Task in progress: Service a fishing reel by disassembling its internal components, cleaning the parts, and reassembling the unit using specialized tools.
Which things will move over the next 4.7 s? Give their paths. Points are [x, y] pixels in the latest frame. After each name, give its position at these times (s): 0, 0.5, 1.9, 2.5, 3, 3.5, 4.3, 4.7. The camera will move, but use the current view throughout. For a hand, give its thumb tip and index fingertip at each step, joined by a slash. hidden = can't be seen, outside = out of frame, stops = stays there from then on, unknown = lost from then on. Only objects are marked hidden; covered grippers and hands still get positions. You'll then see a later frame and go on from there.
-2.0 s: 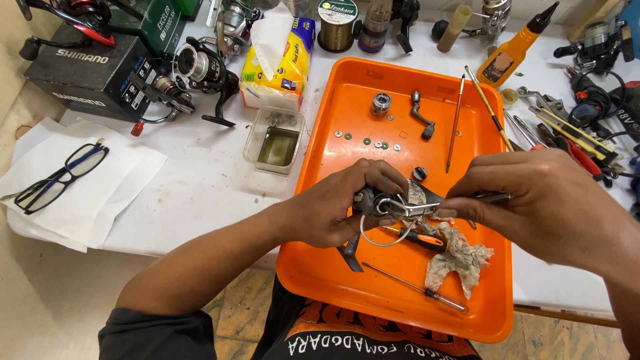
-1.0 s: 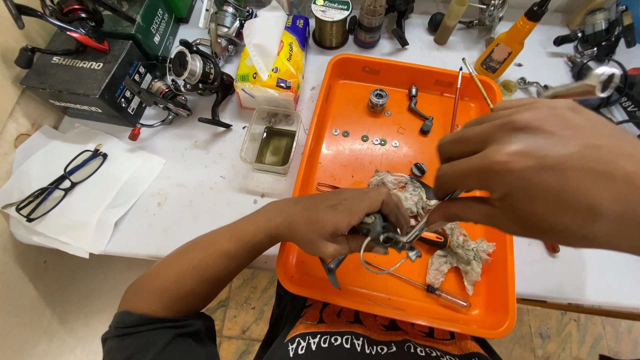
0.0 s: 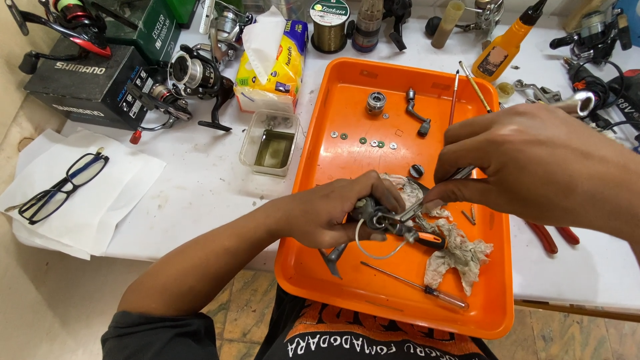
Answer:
grey fishing reel body: [357, 212] [352, 198] [351, 207] [356, 216] [350, 223] [352, 191] [356, 219] [352, 188]
reel rotor with wire bail: [380, 219] [374, 203] [372, 215] [378, 226] [371, 235] [372, 194] [377, 231] [372, 192]
silver offset ring wrench: [463, 173] [466, 175] [458, 169] [475, 187] [443, 177] [460, 185] [453, 177] [469, 158]
left hand: [381, 237]/[391, 212] [378, 221]/[381, 193] [373, 236]/[383, 208] [379, 247]/[391, 221] [369, 255]/[381, 231] [378, 210]/[380, 184] [375, 251]/[389, 225] [379, 212]/[380, 183]
right hand: [431, 200]/[445, 186] [432, 195]/[443, 186] [425, 204]/[441, 186] [437, 219]/[465, 203] [410, 215]/[439, 195] [428, 195]/[454, 192] [419, 214]/[463, 188] [428, 185]/[468, 175]

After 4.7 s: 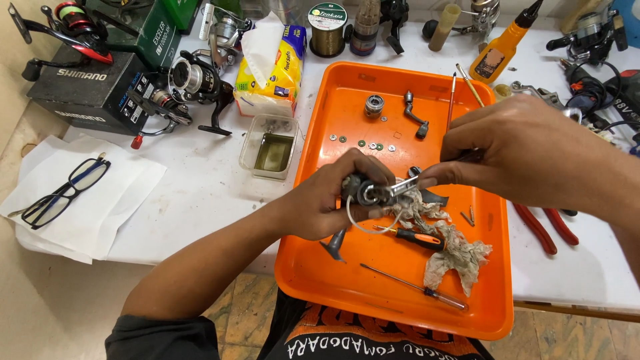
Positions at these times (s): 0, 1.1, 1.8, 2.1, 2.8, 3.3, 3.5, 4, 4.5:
reel rotor with wire bail: [371, 193] [378, 193] [377, 183] stops
silver offset ring wrench: [467, 158] [417, 191] hidden hidden [436, 197] stops
left hand: [378, 213]/[379, 184] [388, 211]/[382, 178] [379, 199]/[377, 171] [379, 200]/[380, 170] [391, 202]/[385, 170] [393, 207]/[387, 171] [395, 208]/[389, 171] [393, 208]/[387, 172] [378, 202]/[382, 169]
right hand: [427, 186]/[466, 175] [421, 199]/[421, 192] [381, 192]/[388, 178] [382, 194]/[391, 175] [388, 205]/[391, 178] [391, 204]/[388, 177] [392, 205]/[391, 182] [389, 203]/[391, 179] [382, 188]/[392, 179]

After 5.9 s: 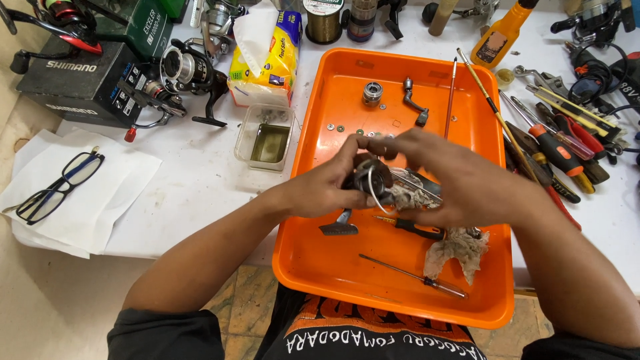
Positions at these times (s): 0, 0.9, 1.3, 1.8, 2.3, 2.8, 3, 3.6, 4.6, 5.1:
grey fishing reel body: [352, 182] [368, 189] [366, 189] [367, 183] [367, 185] [366, 177] [369, 178] stops
reel rotor with wire bail: [377, 179] [429, 134] stops
left hand: [374, 197]/[384, 153] [380, 207]/[383, 178] [384, 204]/[387, 183] [384, 199]/[386, 156] [383, 199]/[387, 153] [385, 193]/[381, 153] [385, 194]/[384, 157] stops
right hand: [397, 220]/[366, 139] [424, 164]/[446, 119] [416, 162]/[433, 113] [389, 187]/[394, 177] [388, 187]/[395, 185] [396, 180]/[400, 181] [397, 179]/[406, 184] [400, 183]/[405, 181] stops

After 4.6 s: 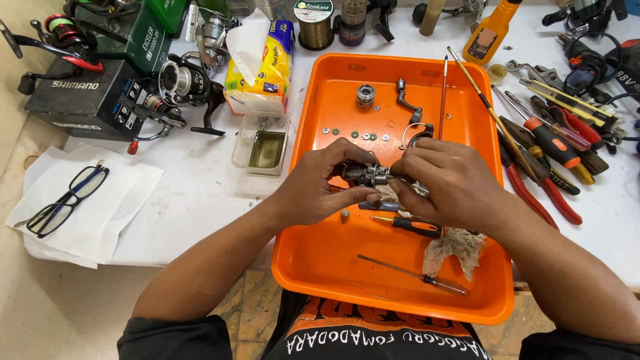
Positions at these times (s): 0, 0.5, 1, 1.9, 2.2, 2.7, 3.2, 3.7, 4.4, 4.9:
left hand: [372, 193]/[369, 159] [370, 194]/[370, 158] [367, 190]/[373, 155] [370, 194]/[375, 150] [369, 192]/[374, 150] [370, 196]/[376, 151] [370, 196]/[377, 151] [370, 196]/[377, 151] [362, 188]/[377, 153] [360, 187]/[376, 152]
right hand: [391, 178]/[396, 177] [391, 179]/[396, 180] [391, 170]/[396, 172] [392, 171]/[397, 173] [393, 174]/[394, 171] [392, 178]/[395, 168] [396, 170]/[396, 174] [393, 173]/[397, 174] [398, 171]/[395, 162] [396, 169]/[394, 169]

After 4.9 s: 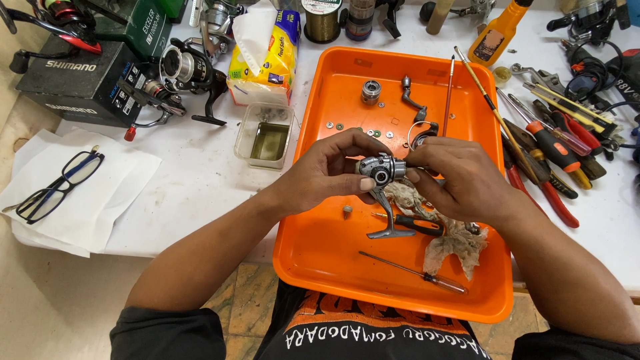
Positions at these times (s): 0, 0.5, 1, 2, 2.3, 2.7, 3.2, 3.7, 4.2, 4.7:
grey fishing reel body: [380, 170] [380, 169] [382, 168] [385, 187] [384, 181] [379, 175] [379, 174] [380, 174] [379, 173] [384, 186]
left hand: [371, 184]/[388, 149] [372, 175]/[388, 149] [371, 179]/[388, 144] [379, 191]/[402, 168] [381, 196]/[394, 156] [385, 197]/[390, 150] [389, 195]/[392, 155] [388, 194]/[394, 156] [389, 191]/[395, 154] [389, 190]/[405, 175]
right hand: [406, 167]/[404, 168] [410, 174]/[408, 165] [412, 170]/[409, 164] [406, 184]/[410, 181] [410, 181]/[413, 178] [409, 173]/[405, 167] [409, 176]/[407, 168] [412, 172]/[406, 174] [407, 177]/[409, 175] [410, 181]/[408, 173]

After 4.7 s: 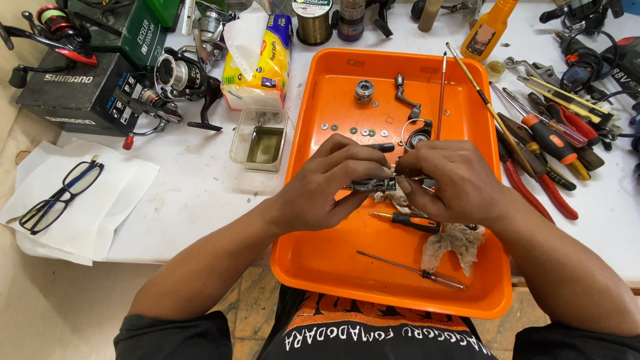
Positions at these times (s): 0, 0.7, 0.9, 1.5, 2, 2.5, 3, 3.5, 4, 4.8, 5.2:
left hand: [378, 188]/[392, 173] [374, 187]/[390, 182] [372, 183]/[390, 181] [373, 185]/[390, 181] [373, 186]/[388, 177] [374, 186]/[388, 180] [374, 206]/[376, 161] [376, 210]/[379, 166] [376, 208]/[381, 168] [375, 205]/[381, 163] [377, 200]/[380, 158]
right hand: [399, 179]/[397, 171] [401, 183]/[398, 181] [398, 183]/[398, 183] [401, 182]/[397, 179] [402, 182]/[398, 173] [405, 177]/[401, 175] [417, 180]/[412, 171] [399, 187]/[394, 178] [398, 187]/[398, 182] [400, 178]/[400, 175] [398, 178]/[396, 170]

